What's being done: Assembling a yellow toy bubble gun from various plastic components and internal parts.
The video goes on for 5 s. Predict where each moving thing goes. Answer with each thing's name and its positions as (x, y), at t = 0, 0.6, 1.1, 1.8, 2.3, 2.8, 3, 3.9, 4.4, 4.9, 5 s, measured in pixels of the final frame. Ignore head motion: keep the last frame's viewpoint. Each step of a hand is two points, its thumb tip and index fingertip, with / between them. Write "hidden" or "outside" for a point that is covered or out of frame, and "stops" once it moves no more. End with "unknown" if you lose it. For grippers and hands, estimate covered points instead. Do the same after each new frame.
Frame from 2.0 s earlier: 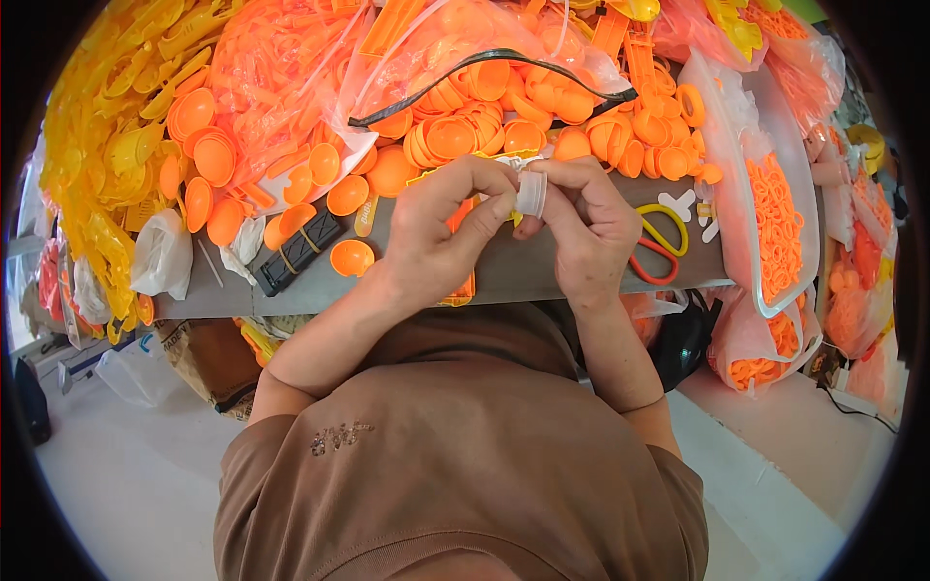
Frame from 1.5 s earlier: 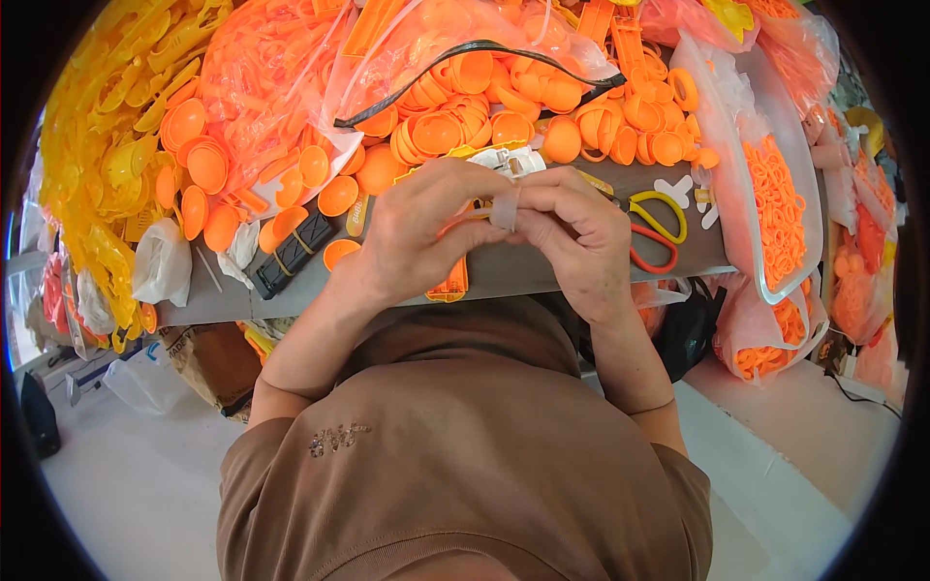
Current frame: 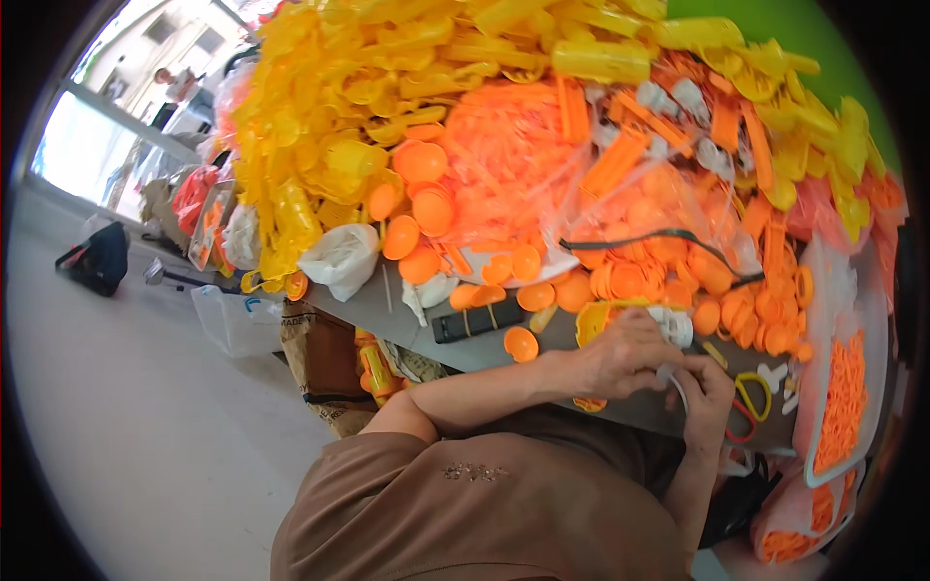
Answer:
translucent white cap with tube: (667, 375) (667, 357) (662, 347) (664, 342) (667, 345) (668, 350) (668, 351) (661, 353) (656, 355) (651, 349) (654, 345)
yellow gun half with motor and orange battery compartment: (602, 322) (602, 322) (602, 322) (602, 322) (602, 322) (598, 365) (596, 365) (588, 376) (588, 383) (581, 365) (584, 354)
left hand: (653, 383)/(677, 363) (653, 373)/(670, 341) (652, 358)/(667, 333) (655, 343)/(667, 329) (655, 344)/(671, 337) (665, 348)/(674, 337) (665, 347)/(675, 336) (640, 352)/(669, 342) (635, 356)/(667, 345) (645, 346)/(659, 336) (646, 340)/(659, 331)
right hand: (679, 366)/(676, 368) (669, 363)/(667, 373) (678, 367)/(682, 346) (665, 371)/(671, 348) (668, 379)/(673, 354) (662, 377)/(668, 349) (659, 377)/(666, 347) (655, 392)/(663, 348) (671, 363)/(668, 342) (657, 375)/(657, 346) (653, 377)/(656, 343)

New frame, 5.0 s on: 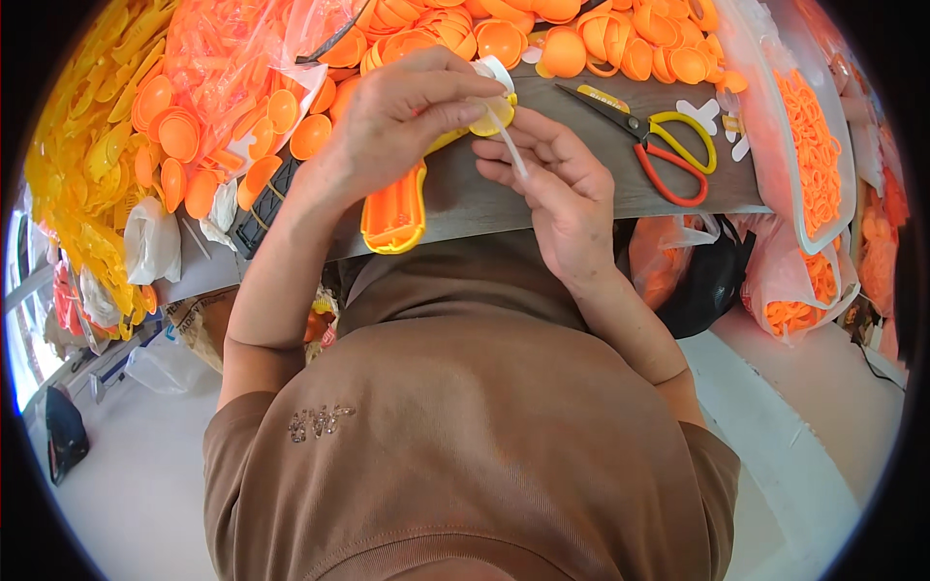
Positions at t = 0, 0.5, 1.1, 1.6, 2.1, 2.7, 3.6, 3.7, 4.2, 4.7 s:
translucent white cap with tube: (491, 112) (470, 100) (477, 112) (502, 127) (519, 126) (532, 122) stops
yellow gun half with motor and orange battery compartment: (401, 171) (388, 153) (395, 158) (424, 147) (442, 119) (442, 119) (442, 119) (442, 119) (449, 121) (465, 118)
orange ring trigger: hidden hidden hidden hidden hidden hidden (459, 205) (461, 204) (494, 146) (501, 157)
left hand: (482, 113)/(498, 93) (454, 112)/(476, 77) (467, 125)/(487, 92) (419, 188)/(418, 129) (427, 192)/(417, 126) (416, 177)/(412, 124) (446, 195)/(446, 183) (448, 191)/(445, 166) (456, 196)/(453, 119) (470, 181)/(478, 137)
right hand: (521, 159)/(505, 113) (488, 175)/(492, 100) (527, 154)/(501, 104) (501, 133)/(524, 96) (523, 140)/(557, 83) (794, 112)/(795, 101) (481, 235)/(470, 211) (482, 228)/(465, 204) (504, 171)/(503, 159) (503, 175)/(512, 164)

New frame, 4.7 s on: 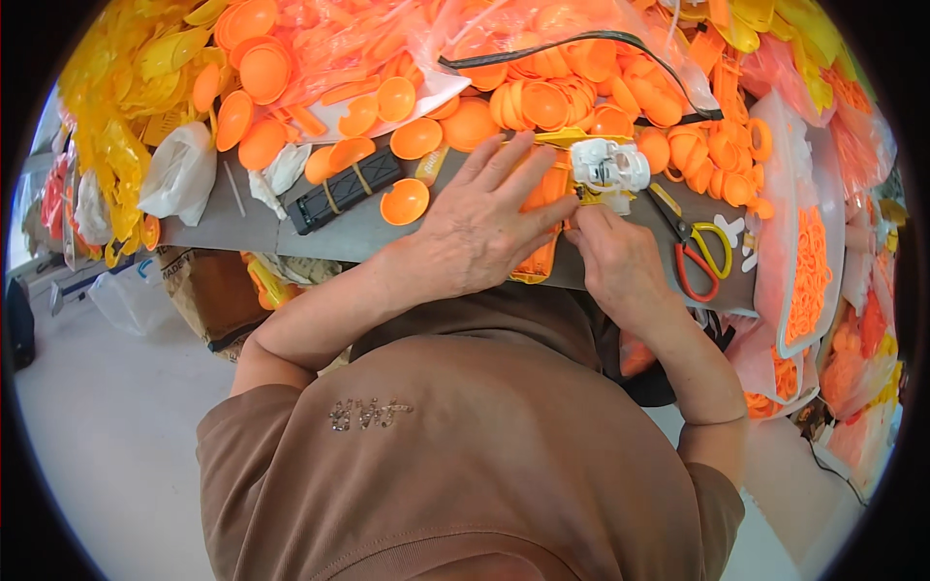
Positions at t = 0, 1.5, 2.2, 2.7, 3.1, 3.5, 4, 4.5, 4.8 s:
yellow gun half with motor and orange battery compartment: (559, 179) (540, 179) (534, 192) (517, 195) (517, 188) (548, 178) (559, 175) (556, 168) (556, 168)
orange ring trigger: (573, 221) (576, 216) (582, 223) (590, 224) (593, 217) (587, 211) (578, 216) stops
black battery pack with rubber bands: (346, 190) (465, 61) (525, 102) (551, 113) (549, 108) (396, 148) (371, 184) (360, 183) (360, 183)
left hand: (548, 236)/(568, 201) (479, 97)/(486, 64) (544, 151)/(536, 101) (544, 157)/(535, 96) (545, 146)/(522, 94) (387, 203)/(392, 127) (356, 197)/(357, 167) (210, 33)/(194, 26) (147, 47)/(132, 45)
right hand: (572, 238)/(584, 232) (521, 283)/(526, 234) (513, 290)/(519, 243) (510, 293)/(520, 248) (517, 285)/(523, 245) (511, 279)/(526, 233) (521, 272)/(539, 227) (613, 252)/(625, 220) (589, 240)/(595, 218)

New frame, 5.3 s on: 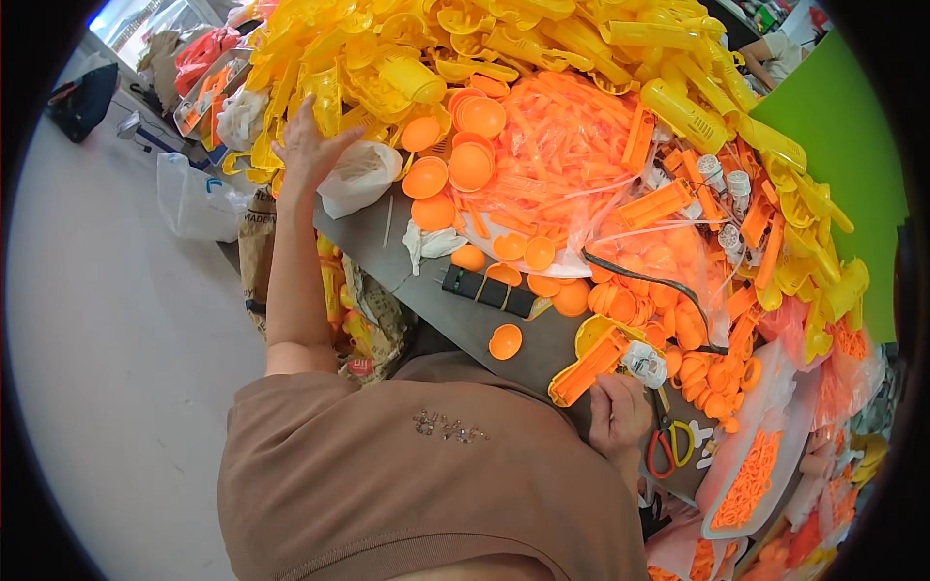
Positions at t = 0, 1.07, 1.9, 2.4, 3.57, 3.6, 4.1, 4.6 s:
yellow gun half with motor and orange battery compartment: (606, 352) (606, 352) (579, 378) (574, 381) (570, 389) (570, 390) (623, 390) (608, 394)
yellow vented gun shell cover: hidden (585, 389) (625, 359) (621, 362) (608, 362) (607, 363) (591, 390) (569, 389)
left hand: (351, 126)/(309, 97) (551, 417)/(589, 342) (592, 376)/(625, 333) (589, 380)/(623, 335) (579, 387)/(604, 339) (580, 386)/(603, 339) (566, 424)/(599, 373) (539, 426)/(591, 365)
right hand: (599, 386)/(604, 378) (611, 423)/(610, 404) (642, 404)/(650, 389) (636, 405)/(645, 389) (617, 392)/(643, 366) (617, 393)/(643, 367) (601, 429)/(661, 388) (588, 440)/(658, 384)

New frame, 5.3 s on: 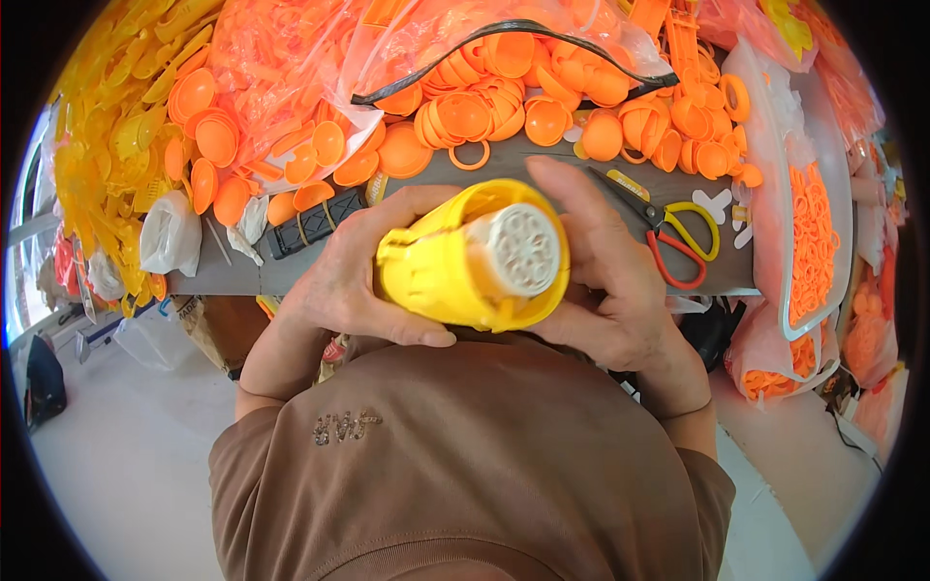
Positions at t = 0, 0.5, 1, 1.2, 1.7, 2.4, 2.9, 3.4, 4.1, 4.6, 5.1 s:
yellow gun half with motor and orange battery compartment: (501, 232) (509, 164) (500, 173) (500, 178) (494, 195) (480, 205) (476, 221) (477, 228) (478, 241) (466, 251) (479, 263)
yellow vented gun shell cover: (436, 273) (514, 217) (484, 232) (474, 241) (459, 245) (452, 259) (454, 270) (454, 276) (459, 286) (439, 292) (468, 321)
left hand: (444, 347)/(463, 201) (435, 239)/(409, 172) (402, 270)/(373, 217) (382, 271)/(367, 219) (371, 244)/(365, 200) (373, 269)/(367, 220) (375, 276)/(369, 228) (378, 283)/(370, 238) (422, 313)/(432, 206) (411, 326)/(433, 232) (432, 326)/(440, 212)
right hand: (523, 314)/(538, 161) (564, 277)/(628, 149) (548, 287)/(600, 151) (536, 298)/(582, 157) (517, 317)/(559, 175) (512, 323)/(523, 212) (533, 319)/(532, 193) (536, 312)/(526, 220) (535, 336)/(526, 228) (490, 397)/(528, 203) (498, 359)/(553, 221)

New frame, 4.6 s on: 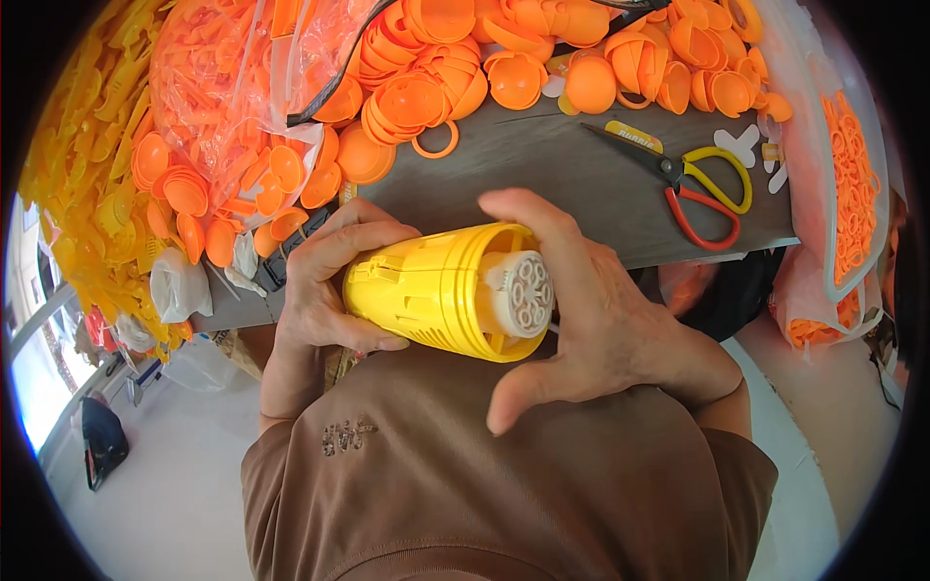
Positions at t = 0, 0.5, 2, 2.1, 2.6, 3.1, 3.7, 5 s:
yellow gun half with motor and orange battery compartment: (450, 253) (443, 292) (429, 299) (408, 304) (428, 331) (476, 311) (436, 184) (325, 239)
yellow vented gun shell cover: (429, 304) (442, 358) (423, 360) (408, 365) (427, 387) (474, 378) (397, 236) (307, 281)
left hand: (405, 346)/(410, 239) (417, 353)/(389, 237) (338, 404)/(362, 227) (261, 354)/(347, 218) (402, 418)/(364, 242) (431, 381)/(386, 309) (464, 375)/(418, 83) (318, 329)/(321, 157)
right hand: (486, 424)/(495, 198) (490, 385)/(500, 251) (480, 375)/(547, 278) (466, 378)/(536, 296) (457, 383)/(546, 345) (482, 379)/(531, 270) (417, 319)/(334, 87) (423, 281)/(432, 260)

